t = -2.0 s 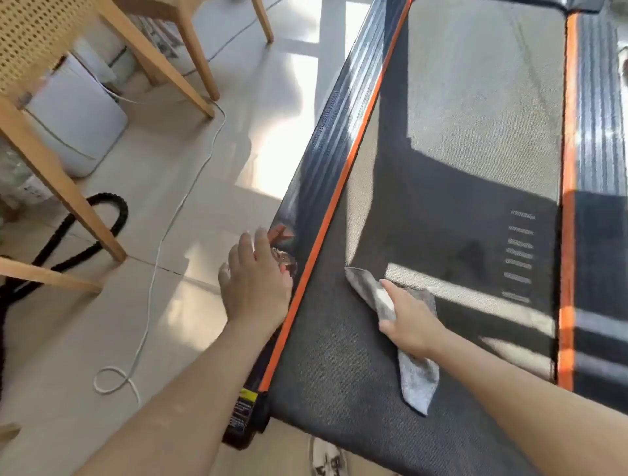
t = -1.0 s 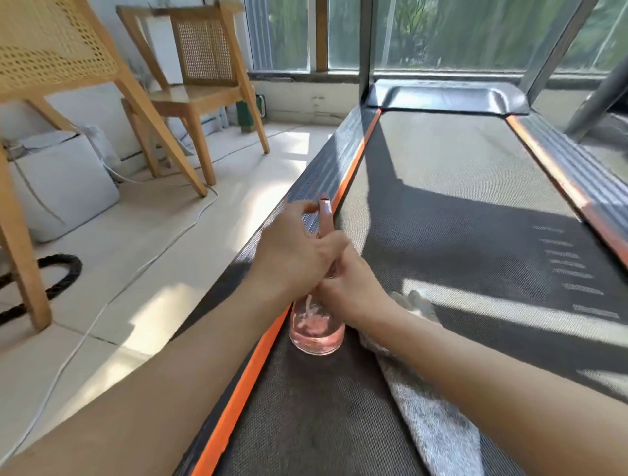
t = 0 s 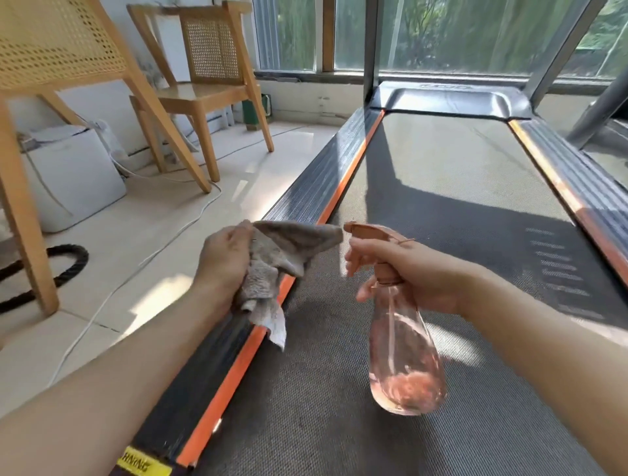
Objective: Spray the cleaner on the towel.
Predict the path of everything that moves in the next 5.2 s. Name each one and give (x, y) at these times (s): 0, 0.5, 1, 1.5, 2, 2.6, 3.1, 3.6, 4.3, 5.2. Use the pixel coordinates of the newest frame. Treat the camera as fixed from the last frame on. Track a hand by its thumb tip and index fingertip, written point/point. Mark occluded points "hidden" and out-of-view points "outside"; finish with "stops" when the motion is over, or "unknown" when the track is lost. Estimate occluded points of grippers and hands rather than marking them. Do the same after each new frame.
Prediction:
pink translucent spray bottle: (400, 334) (337, 354) (365, 340) (449, 347) outside outside outside outside outside outside
gray towel: (275, 267) hidden (226, 347) (337, 281) outside hidden hidden hidden hidden hidden
left hand: (250, 221)/(257, 245) (285, 226)/(292, 253) (294, 228)/(282, 279) (390, 208)/(383, 255) (545, 298)/(519, 340) outside (538, 411)/(540, 441) (579, 391)/(577, 416) outside outside
right hand: (349, 243)/(348, 258) (292, 288)/(272, 279) (302, 289)/(310, 296) (380, 275)/(376, 272) (523, 348)/(504, 346) outside outside outside outside outside

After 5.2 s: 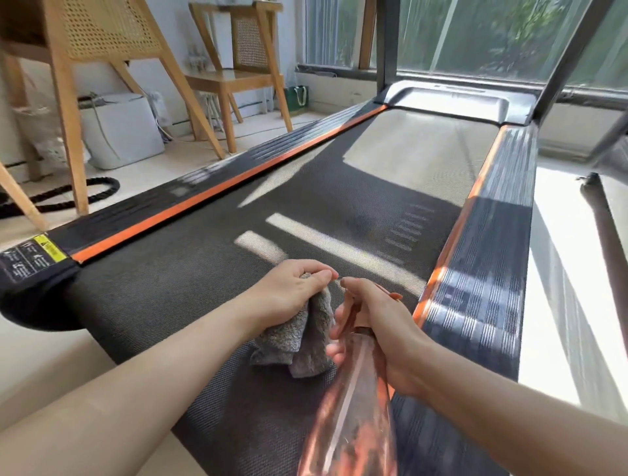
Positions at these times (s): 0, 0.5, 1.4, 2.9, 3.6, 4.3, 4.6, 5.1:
pink translucent spray bottle: (356, 398) (384, 401) (386, 395) (371, 375) (348, 368) (324, 376) (323, 383) (313, 380)
gray towel: (297, 336) (313, 344) (328, 333) (307, 306) (283, 296) (255, 302) (244, 302) (242, 312)
left hand: (330, 271)/(340, 279) (366, 258)/(356, 314) (367, 260)/(374, 292) (333, 260)/(343, 262) (325, 230)/(316, 271) (305, 231)/(302, 273) (253, 254)/(270, 253) (282, 249)/(292, 263)
right hand: (337, 280)/(332, 313) (351, 274)/(335, 324) (377, 273)/(363, 305) (355, 249)/(343, 290) (310, 263)/(309, 288) (280, 269)/(286, 285) (289, 264)/(293, 303) (274, 270)/(282, 307)

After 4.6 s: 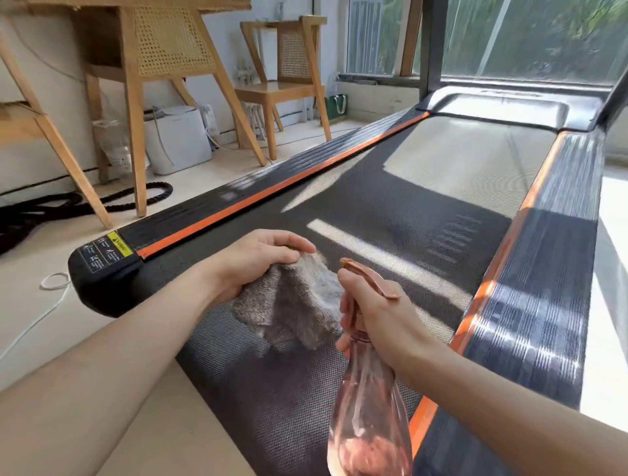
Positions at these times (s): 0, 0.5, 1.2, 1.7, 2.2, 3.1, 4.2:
pink translucent spray bottle: (368, 388) (359, 383) (338, 361) (329, 352) (342, 356) (328, 352) (335, 357)
gray towel: (289, 302) (289, 312) (274, 301) (256, 297) (260, 306) (254, 305) (250, 307)
left hand: (299, 258)/(316, 257) (329, 254)/(337, 268) (307, 230)/(309, 267) (288, 231)/(296, 253) (288, 235)/(301, 257) (287, 240)/(290, 251) (280, 224)/(288, 262)
right hand: (337, 269)/(340, 307) (323, 273)/(329, 310) (286, 264)/(295, 289) (278, 261)/(289, 281) (284, 269)/(301, 290) (278, 267)/(278, 281) (275, 271)/(292, 292)

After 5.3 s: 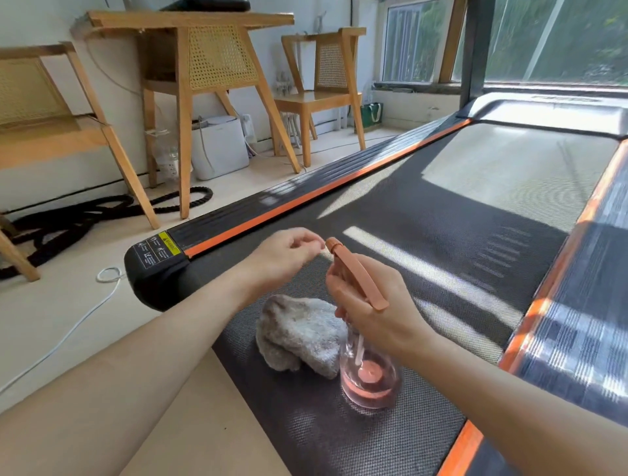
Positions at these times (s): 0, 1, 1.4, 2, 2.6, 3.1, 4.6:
pink translucent spray bottle: (367, 348) (361, 351) (360, 355) (357, 359) (359, 367) (352, 371) (398, 376)
left hand: (320, 248)/(329, 250) (329, 234)/(337, 239) (334, 234)/(332, 252) (321, 238)/(328, 241) (319, 231)/(302, 266) (294, 243)/(280, 272) (288, 296)/(295, 312)
right hand: (334, 273)/(341, 286) (326, 275)/(334, 290) (323, 278)/(332, 291) (316, 273)/(318, 285) (296, 283)/(316, 302) (286, 288)/(309, 301) (323, 283)/(344, 298)

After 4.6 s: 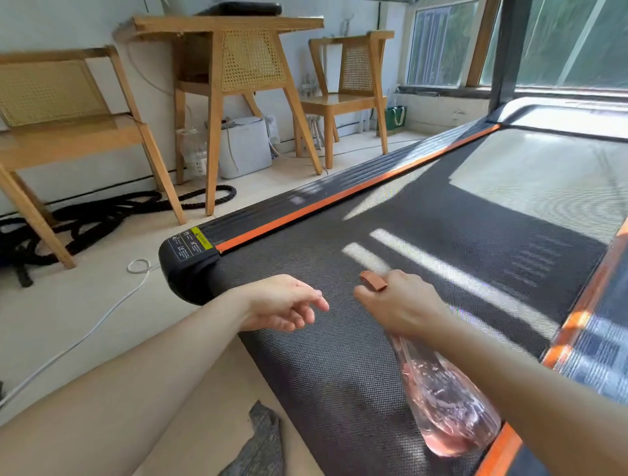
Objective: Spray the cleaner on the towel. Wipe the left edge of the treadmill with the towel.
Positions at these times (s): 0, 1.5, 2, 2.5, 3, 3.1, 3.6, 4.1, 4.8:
pink translucent spray bottle: (432, 378) (429, 369) (430, 363) (429, 362) (423, 360) (424, 363) (418, 368) (408, 355) hidden
left hand: (320, 293)/(326, 309) (372, 260)/(382, 274) (373, 240)/(363, 271) (367, 241)/(360, 272) (366, 242)/(365, 269) (365, 242)/(366, 273) (347, 287)/(360, 285) (313, 313)/(326, 300) unknown
right hand: (357, 282)/(376, 299) (380, 263)/(371, 284) (369, 257)/(355, 280) (360, 266)/(353, 285) (354, 272)/(361, 300) (353, 272)/(358, 297) (373, 268)/(375, 294) (401, 267)/(399, 287) unknown

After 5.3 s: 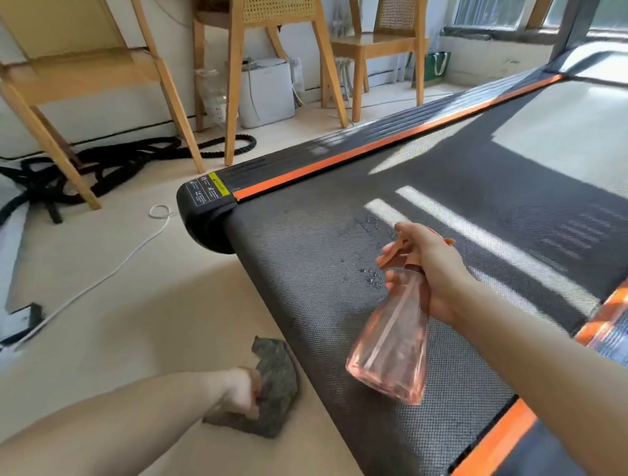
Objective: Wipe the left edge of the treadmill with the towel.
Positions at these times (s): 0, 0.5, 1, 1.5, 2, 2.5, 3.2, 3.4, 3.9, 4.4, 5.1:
pink translucent spray bottle: hidden (383, 339) (368, 353) (369, 326) (412, 321) (417, 313) (419, 312) (434, 308) (409, 332) (408, 339) (442, 354)
gray towel: (258, 395) (248, 400) (244, 347) (280, 205) (288, 236) (352, 266) (378, 233) (358, 231) (294, 235) (284, 239) (342, 261)

